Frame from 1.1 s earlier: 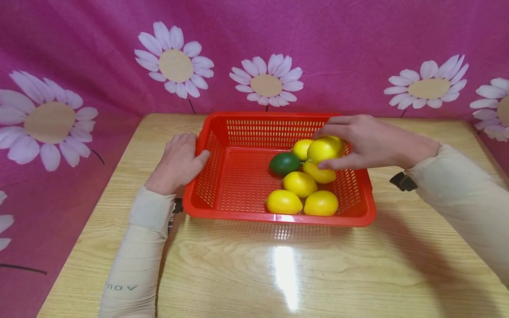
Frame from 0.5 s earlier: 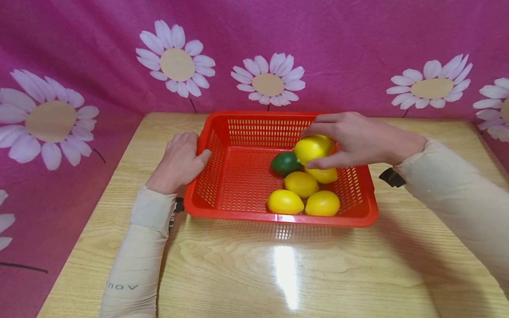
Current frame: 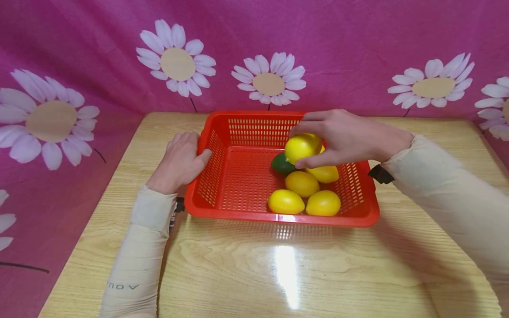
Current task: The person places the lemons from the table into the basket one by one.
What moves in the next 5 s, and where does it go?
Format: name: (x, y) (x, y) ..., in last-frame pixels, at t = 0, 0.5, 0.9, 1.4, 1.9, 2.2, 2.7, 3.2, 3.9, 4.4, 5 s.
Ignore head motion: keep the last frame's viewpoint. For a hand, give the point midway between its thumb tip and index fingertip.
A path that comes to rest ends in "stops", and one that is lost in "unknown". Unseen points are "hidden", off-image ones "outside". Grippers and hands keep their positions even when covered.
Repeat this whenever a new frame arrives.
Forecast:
yellow lemon: (302, 149) (289, 151) (281, 154) (272, 158) (268, 163) (267, 165) (266, 168) (266, 171) (268, 174) (268, 176) (268, 180)
right hand: (296, 153) (283, 156) (276, 158) (267, 163) (263, 167) (261, 169) (261, 172) (261, 174) (262, 178) (263, 180) (263, 184)

